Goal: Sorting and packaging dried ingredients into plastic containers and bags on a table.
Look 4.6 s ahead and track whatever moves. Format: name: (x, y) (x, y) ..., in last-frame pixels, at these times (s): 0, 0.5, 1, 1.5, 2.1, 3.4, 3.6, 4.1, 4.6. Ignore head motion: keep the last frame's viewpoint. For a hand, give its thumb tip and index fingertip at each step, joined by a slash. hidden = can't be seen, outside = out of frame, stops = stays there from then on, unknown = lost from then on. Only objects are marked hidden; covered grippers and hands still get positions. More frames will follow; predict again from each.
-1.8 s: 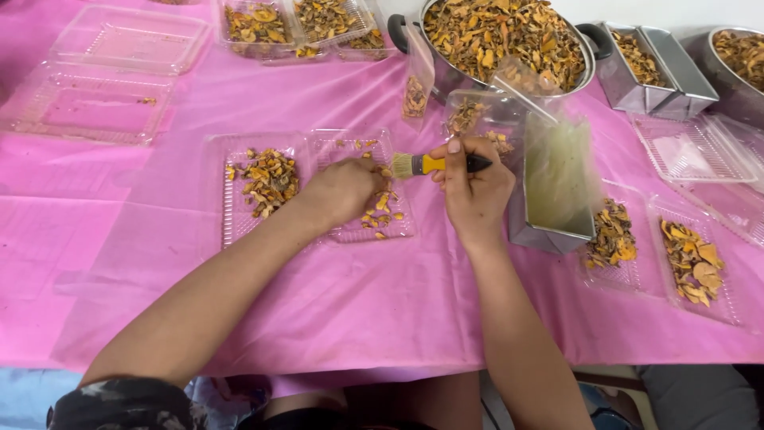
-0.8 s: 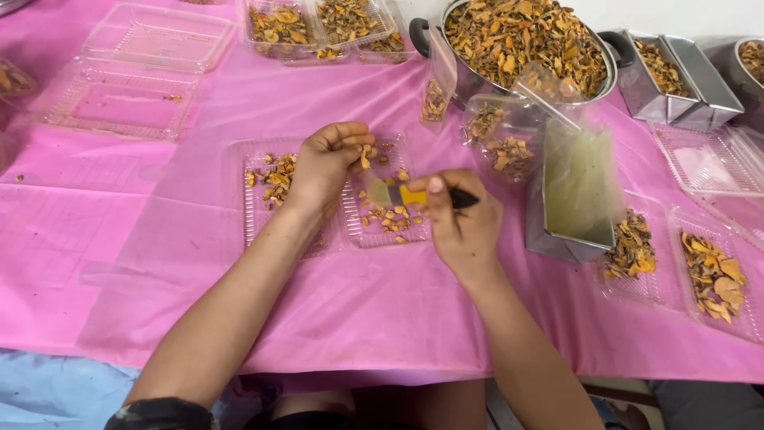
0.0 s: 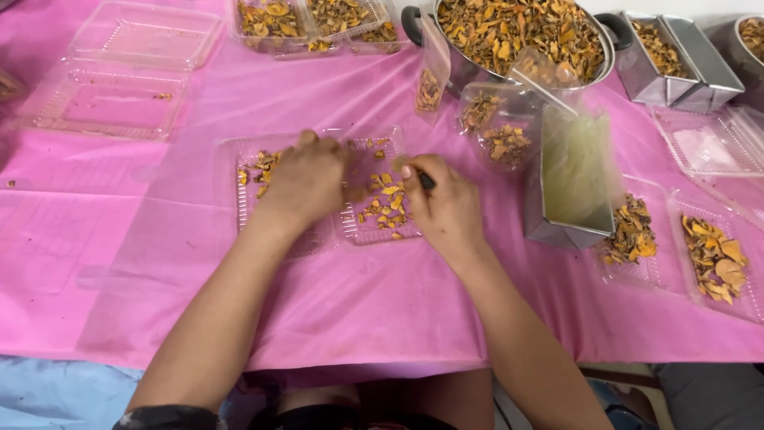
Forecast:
yellow and black paintbrush: (414, 174) (403, 188) (413, 172) (426, 180) (428, 211) (441, 162) (416, 182) (424, 175) (421, 173)
dried orange root slice: hidden hidden hidden hidden hidden (375, 162) (367, 144) (302, 129) hidden
left hand: (342, 186)/(352, 165) (363, 211)/(356, 198) (374, 163)/(378, 150) (356, 157)/(368, 151) (331, 202)/(325, 180) (368, 175)/(377, 151) (365, 165)/(374, 140) (297, 139)/(306, 121) (363, 218)/(353, 193)
right hand: (409, 167)/(409, 164) (408, 178)/(406, 181) (448, 183)/(436, 179) (455, 187)/(440, 185) (390, 205)/(417, 203) (474, 162)/(468, 166) (457, 169)/(442, 176) (444, 159)/(438, 166) (435, 159)/(426, 167)

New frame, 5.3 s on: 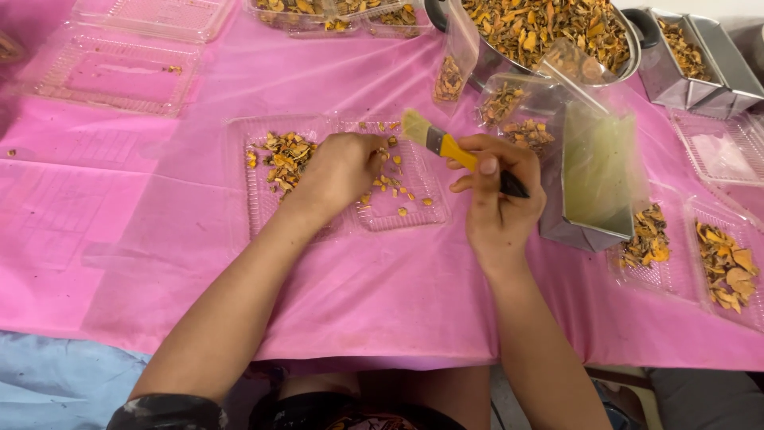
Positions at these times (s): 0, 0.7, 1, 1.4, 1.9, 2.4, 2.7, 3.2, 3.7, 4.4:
yellow and black paintbrush: (455, 149) (440, 138) (421, 132) (420, 130) (385, 142) (422, 160) (439, 175) (441, 195) (473, 179) (439, 196)
dried orange root slice: hidden hidden hidden hidden hidden hidden hidden hidden (399, 181) (387, 139)
left hand: (380, 159)/(382, 156) (317, 122)/(319, 120) (307, 139)/(296, 129) (341, 154)/(339, 137) (339, 150)/(335, 143) (343, 163)/(336, 149) (372, 195)/(365, 185) (394, 211)/(383, 190) (398, 183)/(395, 183) (387, 139)/(393, 133)
right hand: (495, 155)/(475, 153) (449, 146)/(444, 139) (425, 143)/(425, 136) (430, 135)/(429, 136) (398, 149)/(397, 148) (438, 149)/(433, 155) (453, 161)/(461, 155) (456, 166)/(460, 158) (519, 167)/(510, 154) (476, 168)/(459, 181)

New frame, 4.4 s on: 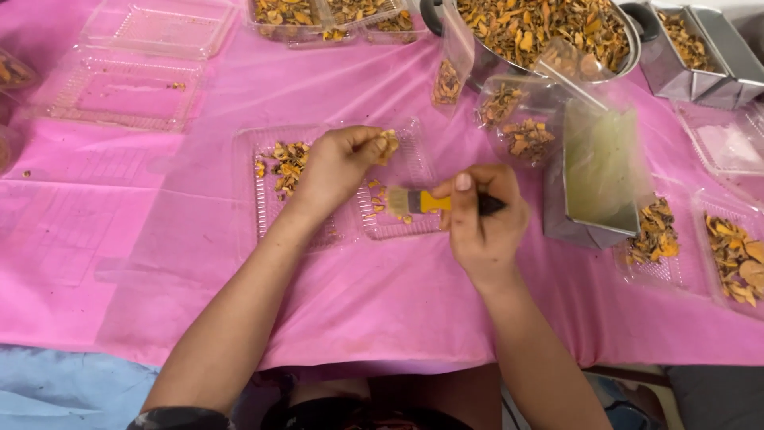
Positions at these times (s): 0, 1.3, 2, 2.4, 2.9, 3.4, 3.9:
yellow and black paintbrush: (437, 202) (442, 166) (402, 178) (414, 202) (424, 194) (435, 195) (468, 188)
left hand: (386, 146)/(392, 140) (371, 198)/(360, 189) (365, 187)/(357, 177) (349, 170)/(342, 170) (345, 174)/(341, 173) (341, 174)/(341, 175) (396, 214)/(374, 187)
right hand: (472, 173)/(456, 186) (447, 158)/(450, 161) (419, 171)/(425, 163) (440, 172)/(447, 178) (444, 168)/(448, 180) (479, 160)/(458, 180) (477, 155)/(484, 173)

